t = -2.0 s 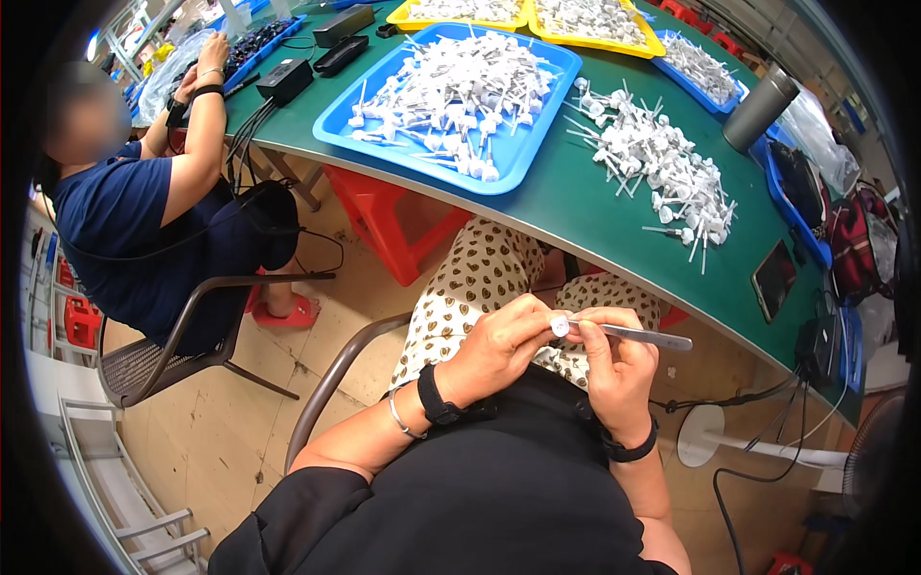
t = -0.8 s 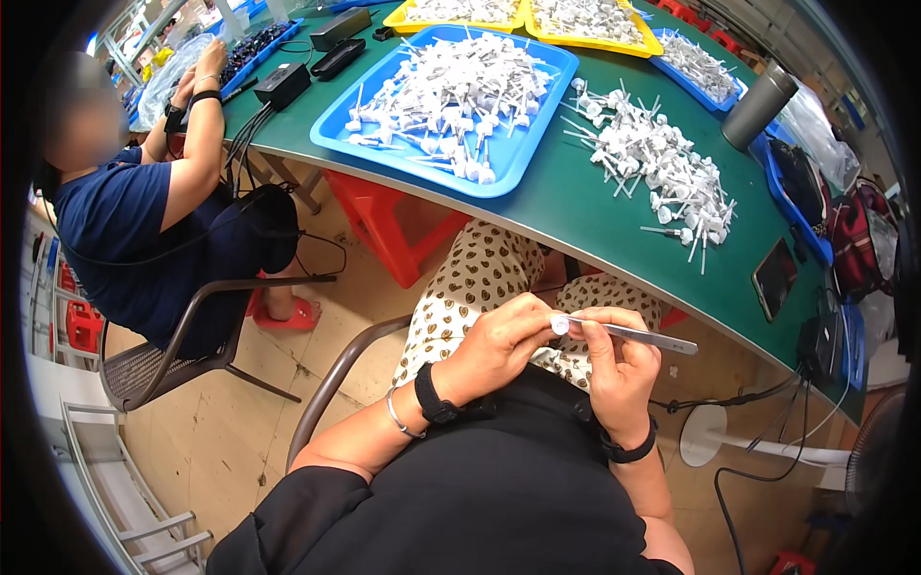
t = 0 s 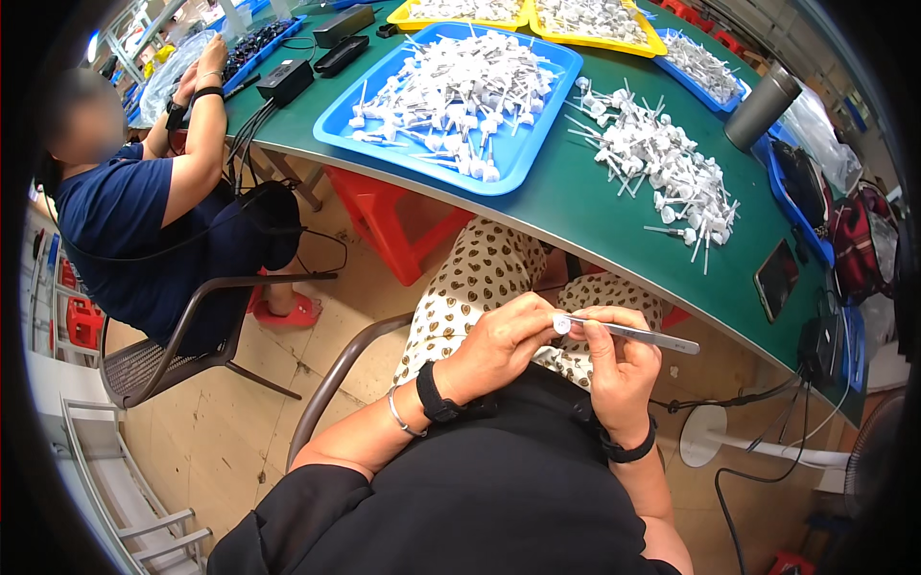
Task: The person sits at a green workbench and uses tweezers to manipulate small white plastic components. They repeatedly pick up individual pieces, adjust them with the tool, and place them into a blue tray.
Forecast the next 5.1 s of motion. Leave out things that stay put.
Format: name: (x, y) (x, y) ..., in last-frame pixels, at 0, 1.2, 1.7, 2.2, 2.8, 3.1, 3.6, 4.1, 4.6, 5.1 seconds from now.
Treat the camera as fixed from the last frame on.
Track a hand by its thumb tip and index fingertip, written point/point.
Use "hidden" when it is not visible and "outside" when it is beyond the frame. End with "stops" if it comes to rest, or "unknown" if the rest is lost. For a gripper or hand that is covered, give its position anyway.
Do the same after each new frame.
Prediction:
metal tweezers: (635, 333) (623, 341) (636, 339) (634, 341) (648, 337) (652, 330) (677, 319) (678, 320) (656, 325) (658, 323)
white plastic stemmed component: (561, 323) (560, 334) (556, 322) (555, 319) (533, 281) (544, 254) outside (489, 198) (499, 230) (521, 241)
left hand: (556, 333)/(568, 319) (551, 336)/(568, 326) (555, 329)/(568, 320) (555, 326)/(570, 317) (533, 289)/(550, 281) (544, 264)/(563, 253) outside (495, 215)/(511, 197) (500, 242)/(516, 227) (519, 252)/(532, 229)
right hand: (588, 324)/(588, 314) (577, 332)/(580, 326) (589, 327)/(591, 316) (588, 330)/(591, 317) (612, 327)/(613, 314) (618, 322)/(617, 310) (651, 307)/(643, 299) (646, 311)/(644, 300) (621, 319)/(621, 306) (624, 315)/(624, 304)

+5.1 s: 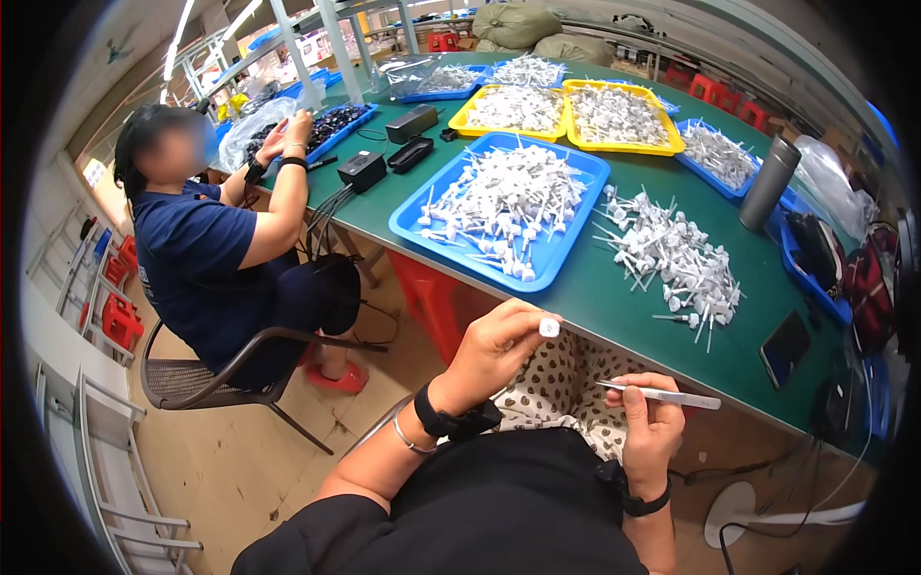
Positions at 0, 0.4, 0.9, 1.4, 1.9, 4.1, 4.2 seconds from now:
metal tweezers: (659, 394) (658, 395) (654, 393) (656, 402) (648, 403) hidden (745, 452)
white plastic stemmed component: (548, 328) (567, 358) (566, 360) (572, 386) (575, 393) hidden hidden
left hand: (546, 336)/(557, 319) (555, 367)/(565, 354) (555, 368)/(559, 360) (575, 393)/(587, 388) (576, 400)/(586, 394) (681, 316)/(676, 313) (680, 320)/(673, 316)
right hand: (629, 388)/(630, 379) (627, 388)/(628, 379) (623, 389)/(625, 379) (623, 395)/(626, 384) (612, 397)/(614, 385) (736, 534)/(768, 476) (738, 471)/(751, 430)

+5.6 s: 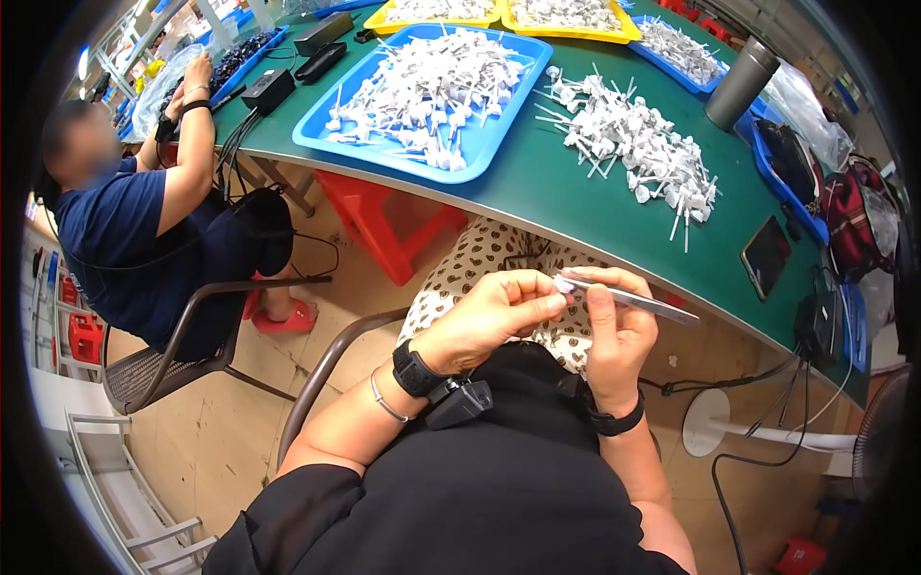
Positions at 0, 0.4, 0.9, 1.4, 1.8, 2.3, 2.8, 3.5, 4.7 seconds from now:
metal tweezers: (630, 299) (629, 293) (605, 322) (626, 302) (616, 310) (614, 311) (611, 314) (615, 310) (627, 315)
white plastic stemmed component: (563, 285) (550, 289) (547, 292) (543, 287) (540, 290) (539, 290) (541, 292) stops
left hand: (558, 298)/(567, 299) (546, 304)/(555, 295) (542, 305)/(550, 300) stops
right hand: (592, 288)/(592, 273) (595, 289)/(593, 268) (553, 301)/(566, 287) (585, 290)/(586, 274) (569, 297)/(572, 284) (566, 298)/(572, 287) (562, 298)/(569, 289) (568, 296)/(570, 290) (577, 303)/(581, 293)

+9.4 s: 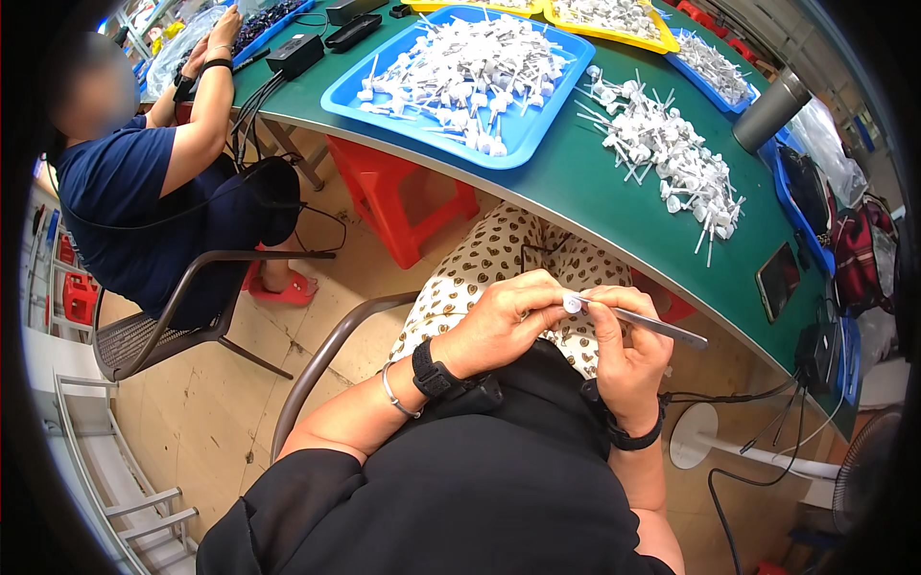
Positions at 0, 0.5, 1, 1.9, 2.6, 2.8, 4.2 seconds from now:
metal tweezers: (643, 321) (642, 316) (644, 312) (644, 327) (621, 329) (638, 315) (647, 301)
right hand: (591, 306)/(595, 299) (592, 304)/(598, 294) (601, 302)/(603, 288) (594, 309)/(603, 288) (579, 307)/(592, 289) (602, 301)/(603, 285) (621, 292)/(615, 276)

